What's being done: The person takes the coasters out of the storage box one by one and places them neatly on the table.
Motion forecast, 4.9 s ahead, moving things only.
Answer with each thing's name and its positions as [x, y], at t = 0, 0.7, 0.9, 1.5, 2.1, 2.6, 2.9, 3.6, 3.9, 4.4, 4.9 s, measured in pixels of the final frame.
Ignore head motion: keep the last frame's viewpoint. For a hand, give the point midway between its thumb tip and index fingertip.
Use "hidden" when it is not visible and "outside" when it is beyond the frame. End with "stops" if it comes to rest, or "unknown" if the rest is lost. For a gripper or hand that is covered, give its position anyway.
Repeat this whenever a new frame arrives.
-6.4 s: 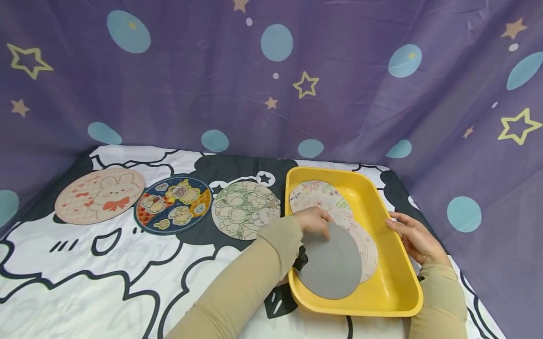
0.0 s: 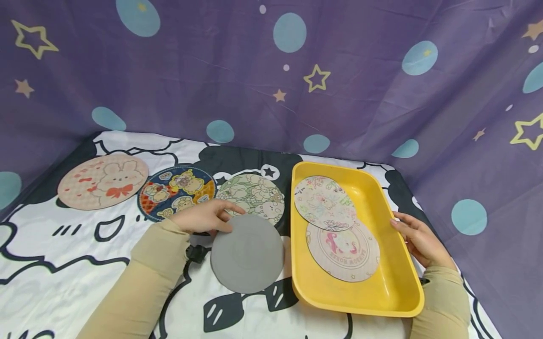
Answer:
left hand: [234, 221] [226, 225] [226, 226] [229, 219] [257, 208] [313, 192] [324, 185] [316, 186] [313, 188] [310, 192] [305, 195]

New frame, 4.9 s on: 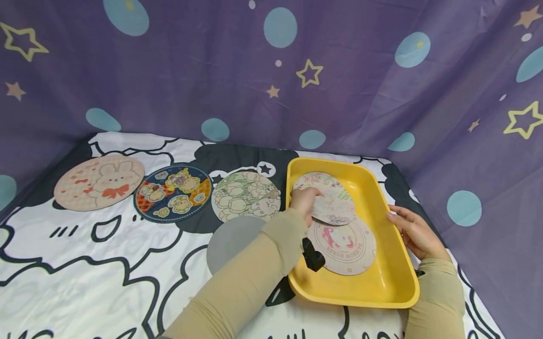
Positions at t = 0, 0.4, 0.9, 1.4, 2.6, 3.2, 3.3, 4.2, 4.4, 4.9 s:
white coaster with colorful doodles: [324, 199] [326, 198] [327, 200] [328, 200] [329, 198] [333, 188] [336, 187] [341, 169] [336, 168] [318, 174]
left hand: [301, 191] [301, 195] [305, 196] [311, 197] [310, 191] [315, 187] [316, 186] [316, 170] [309, 168] [291, 174]

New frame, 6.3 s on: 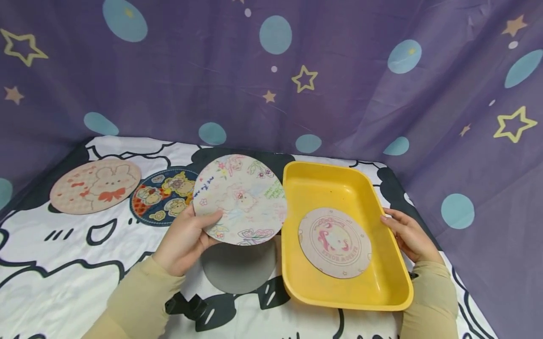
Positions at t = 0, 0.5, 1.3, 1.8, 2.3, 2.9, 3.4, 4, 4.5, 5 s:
white coaster with colorful doodles: [240, 200] [214, 206] [174, 225] [156, 232] [151, 238] [145, 249] [144, 258] [143, 268] stops
left hand: [216, 201] [188, 206] [157, 225] [142, 232] [137, 236] [131, 243] unknown

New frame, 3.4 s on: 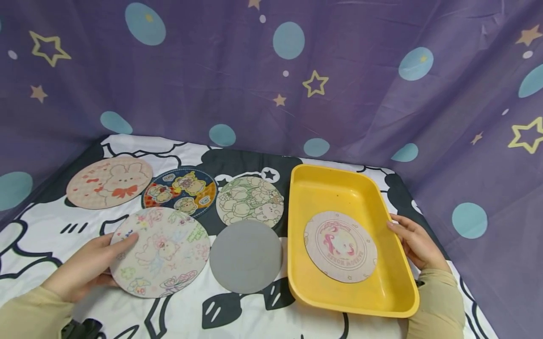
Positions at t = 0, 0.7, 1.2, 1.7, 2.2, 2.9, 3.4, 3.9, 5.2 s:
white coaster with colorful doodles: [160, 251] [158, 261] stops

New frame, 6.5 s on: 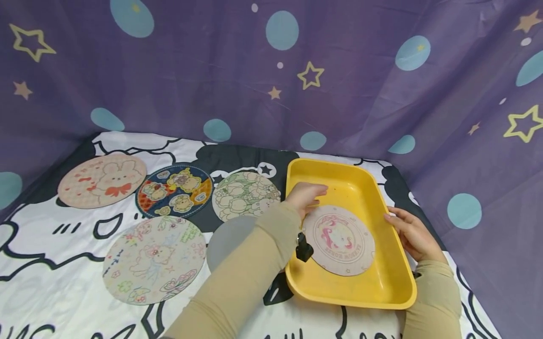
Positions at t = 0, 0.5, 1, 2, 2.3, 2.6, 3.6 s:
left hand: [321, 187] [311, 188] [311, 194] [314, 200] [317, 207] [323, 218] [325, 230]

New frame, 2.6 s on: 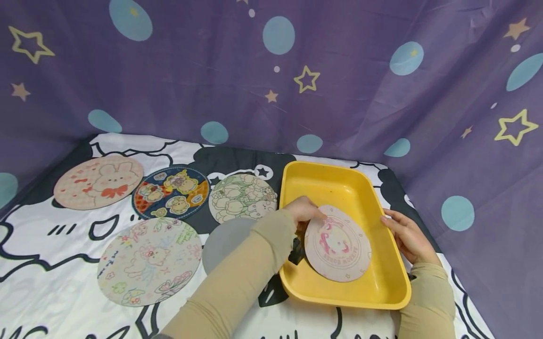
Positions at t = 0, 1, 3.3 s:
pale pink coaster with ringed cartoon emblem: [338, 243] [333, 246] [355, 218]
left hand: [319, 219] [321, 231] [331, 201]

